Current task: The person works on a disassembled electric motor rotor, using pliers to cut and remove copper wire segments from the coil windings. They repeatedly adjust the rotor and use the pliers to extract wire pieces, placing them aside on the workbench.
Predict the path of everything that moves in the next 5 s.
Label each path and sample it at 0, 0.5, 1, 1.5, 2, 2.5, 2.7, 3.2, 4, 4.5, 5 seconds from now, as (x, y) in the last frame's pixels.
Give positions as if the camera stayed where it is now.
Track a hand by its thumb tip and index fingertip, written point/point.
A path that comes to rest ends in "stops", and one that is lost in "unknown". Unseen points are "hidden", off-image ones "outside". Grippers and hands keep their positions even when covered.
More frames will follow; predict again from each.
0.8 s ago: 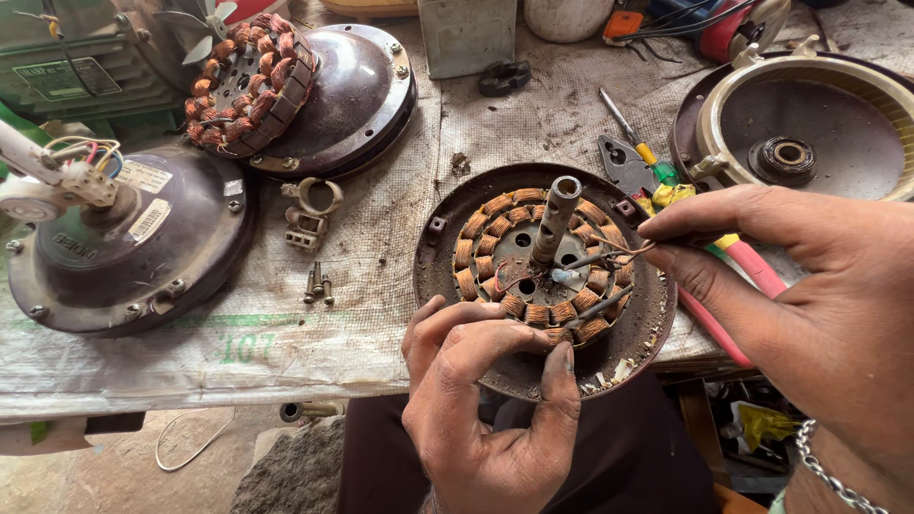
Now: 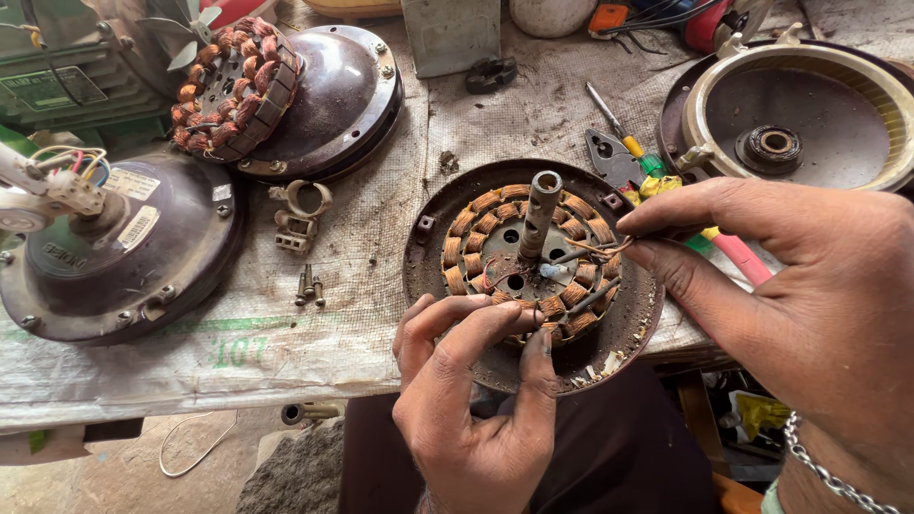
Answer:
red-handled pliers with yellow tape: (667, 217) (667, 217) (667, 217) (667, 217) (703, 259) (832, 371) (841, 467) outside outside outside (750, 503)
left hand: (543, 336)/(512, 309) (539, 348)/(504, 310) (590, 343)/(547, 300) (582, 312)/(557, 264) (561, 325)/(558, 291) (556, 330)/(561, 294) (567, 333)/(566, 312) (573, 346)/(569, 329) (557, 353)/(561, 331) (444, 301)/(445, 281) (490, 300)/(472, 274)
right hand: (632, 247)/(637, 206) (636, 243)/(642, 208) (632, 261)/(632, 221) (677, 300)/(721, 246) (698, 333)/(741, 269) (856, 375)/(837, 359) (818, 490)/(760, 411) outside outside/(625, 473) outside/(736, 492) outside/(688, 432)

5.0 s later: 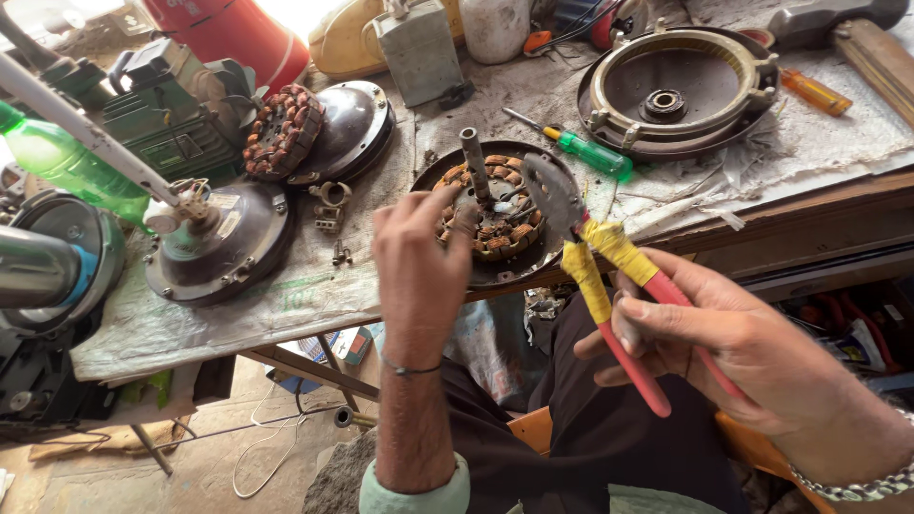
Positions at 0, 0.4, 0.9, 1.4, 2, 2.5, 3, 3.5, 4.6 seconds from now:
red-handled pliers with yellow tape: (603, 268) (563, 305) (543, 279) (542, 261) (541, 263) (544, 261) (546, 259) (549, 257) (629, 249)
left hand: (458, 212)/(445, 199) (470, 207)/(471, 193) (465, 213)/(464, 196) (470, 213)/(469, 197) (469, 214)/(466, 201) (472, 215)/(470, 200) (473, 205)/(470, 207) (478, 203)/(475, 204) (491, 229)/(488, 211)
right hand: (633, 299)/(603, 277) (596, 328)/(572, 325) (566, 296)/(540, 296) (562, 274)/(551, 289) (559, 286)/(551, 294) (554, 292)/(548, 291) (554, 290)/(544, 281) (564, 279)/(577, 302) (671, 272)/(633, 262)

